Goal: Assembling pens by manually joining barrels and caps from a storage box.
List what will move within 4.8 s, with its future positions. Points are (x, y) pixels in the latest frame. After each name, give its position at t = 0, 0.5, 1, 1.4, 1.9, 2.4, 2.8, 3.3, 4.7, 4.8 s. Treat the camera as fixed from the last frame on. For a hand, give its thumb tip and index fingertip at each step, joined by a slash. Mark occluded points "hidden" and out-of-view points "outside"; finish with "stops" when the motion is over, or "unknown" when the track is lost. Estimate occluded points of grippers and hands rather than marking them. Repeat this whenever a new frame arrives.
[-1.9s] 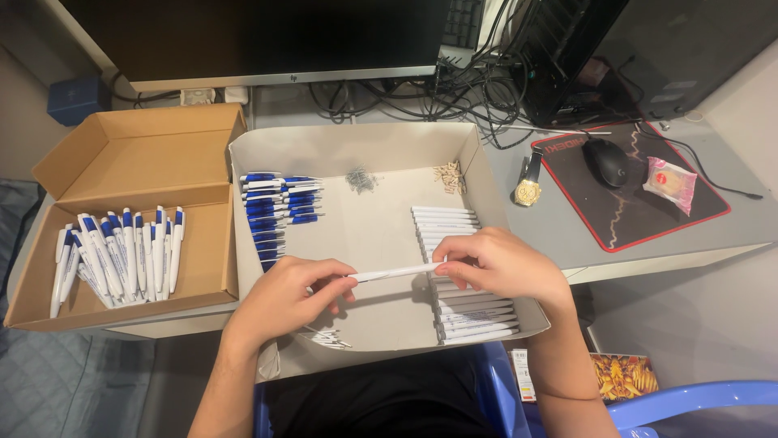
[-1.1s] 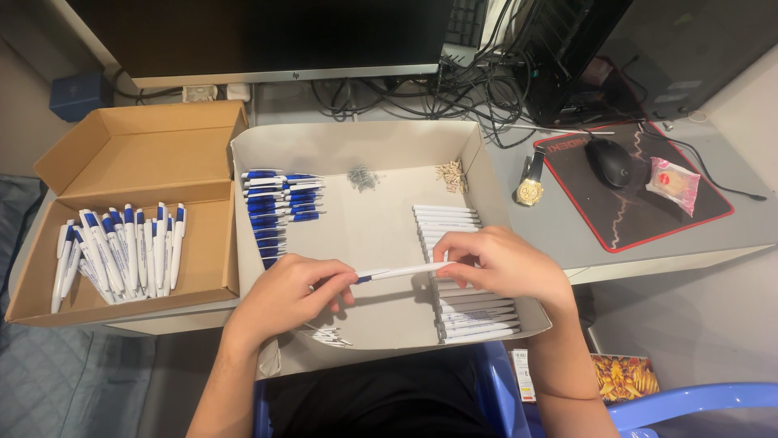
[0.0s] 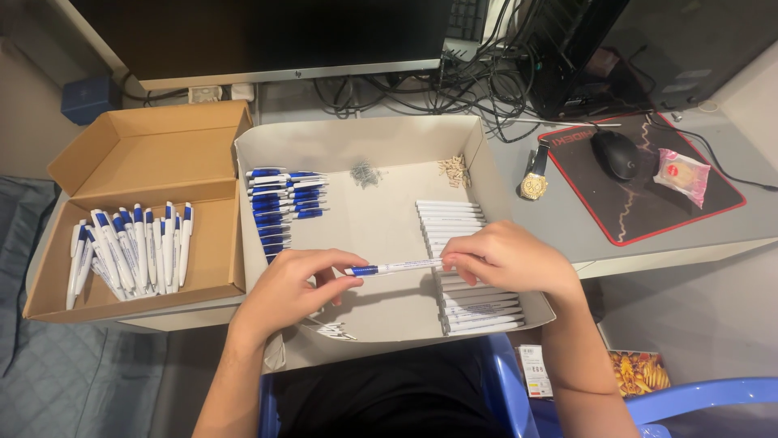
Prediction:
left hand: (355, 282)/(368, 264) (354, 282)/(367, 276) (351, 279)/(366, 285) (352, 278)/(364, 289) (355, 284)/(369, 265) (353, 280)/(369, 273) (350, 276)/(366, 280) stops
right hand: (452, 254)/(459, 273) (447, 260)/(449, 270) (446, 266)/(447, 268) (446, 269)/(446, 264) (448, 252)/(456, 270) (447, 258)/(452, 267) stops

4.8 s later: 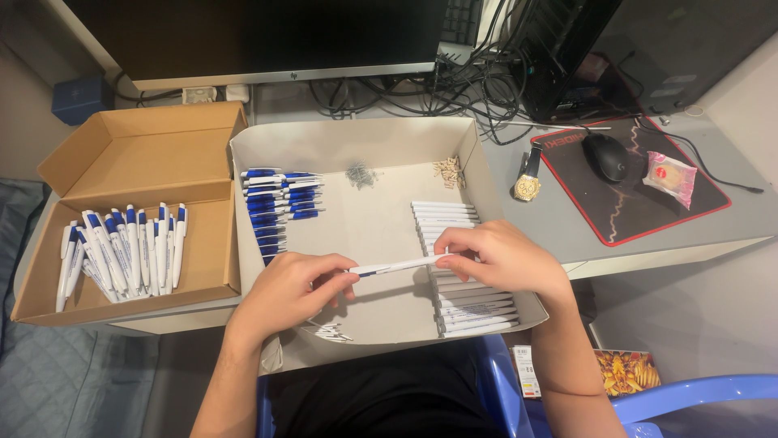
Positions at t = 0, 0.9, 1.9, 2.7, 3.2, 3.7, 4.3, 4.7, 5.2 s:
white pen barrel: (411, 263) (411, 254) (414, 243) (411, 250) (410, 251) (411, 254) (410, 264) (411, 265) (412, 257)
blue and white pen cap: (360, 271) (356, 255) (325, 193) hidden hidden hidden hidden hidden hidden
left hand: (348, 280)/(363, 283) (339, 257)/(345, 268) (319, 204)/(330, 188) (291, 193)/(292, 185) (282, 195)/(285, 198) (314, 205)/(318, 205) (386, 245)/(385, 247) (424, 174)/(421, 171) (444, 165)/(436, 165)

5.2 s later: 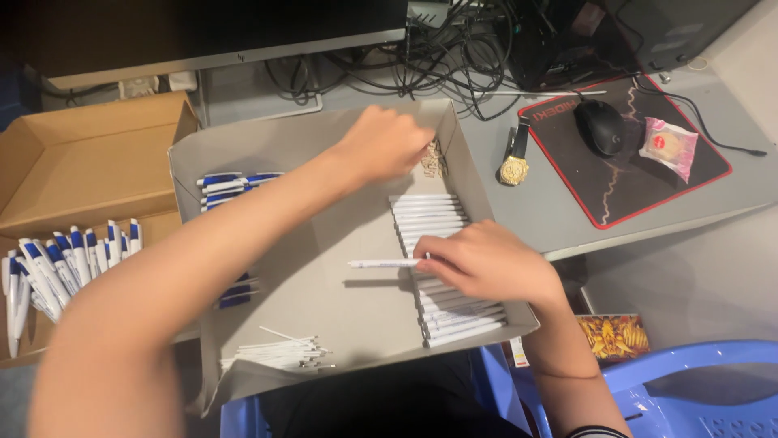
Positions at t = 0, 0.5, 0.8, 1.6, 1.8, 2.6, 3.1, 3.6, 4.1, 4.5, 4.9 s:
white pen barrel: (388, 263) (384, 243) (372, 241) (359, 242) (370, 259) (373, 267) (352, 260) (357, 274) (377, 275) (391, 261) (396, 261)
thin white ink refill: hidden hidden hidden hidden hidden hidden hidden hidden (333, 284) (325, 282) (304, 306)
left hand: (421, 150)/(412, 151) (353, 259)/(355, 249) (333, 251)/(344, 245) (314, 274)/(324, 253) (330, 287)/(337, 273) (329, 288)/(337, 272) (300, 274)/(315, 266) (323, 277)/(338, 270) (306, 295)/(313, 296) (278, 297)/(282, 302) (251, 297)/(254, 304)
right hand: (425, 261)/(431, 266) (417, 240)/(409, 235) (409, 240)/(405, 239) (409, 243)/(407, 242) (408, 258)/(408, 250) (401, 271)/(399, 260) (392, 254)/(391, 253) (344, 292)/(337, 266) (356, 282)/(356, 280) (366, 266)/(376, 270) (373, 247)/(387, 254)

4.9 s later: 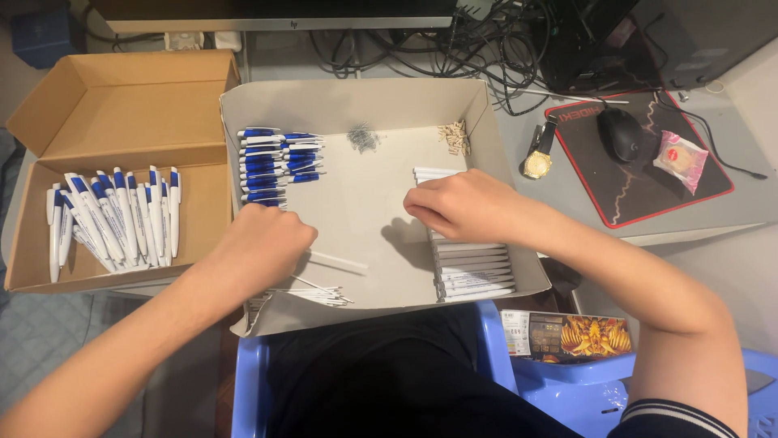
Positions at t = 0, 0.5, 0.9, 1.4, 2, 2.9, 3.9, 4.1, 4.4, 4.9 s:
white pen barrel: (434, 222) (436, 224) (432, 222) (431, 228) (435, 227) (437, 226) (446, 222) (450, 219) (457, 208) (453, 224)
left hand: (287, 245)/(288, 252) (271, 264)/(275, 269) (361, 244)/(359, 240) (391, 237)/(399, 240) (395, 239)/(402, 244) (400, 240)/(408, 244) (347, 136)/(343, 145) (350, 128)/(345, 138) (352, 130)/(347, 134) (359, 187)/(348, 191)
right hand: (414, 207)/(424, 216) (423, 226)/(417, 227) (420, 232)/(410, 227) (419, 236)/(413, 229) (425, 237)/(418, 229) (418, 227)/(428, 226) (446, 228)/(429, 222) (448, 224)/(434, 217) (453, 211)/(445, 207) (451, 224)/(445, 219)

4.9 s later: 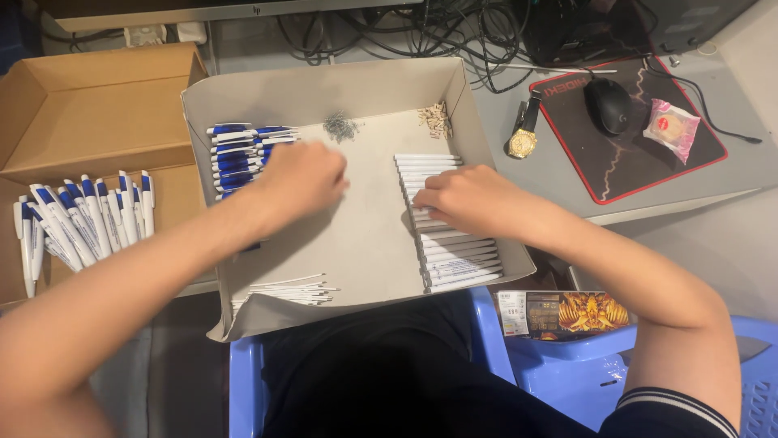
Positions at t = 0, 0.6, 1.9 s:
left hand: (336, 179)/(325, 184) (329, 290)/(316, 286) (150, 175)/(129, 178)
right hand: (433, 211)/(427, 207) (434, 227)/(428, 222) (403, 277)/(416, 272)

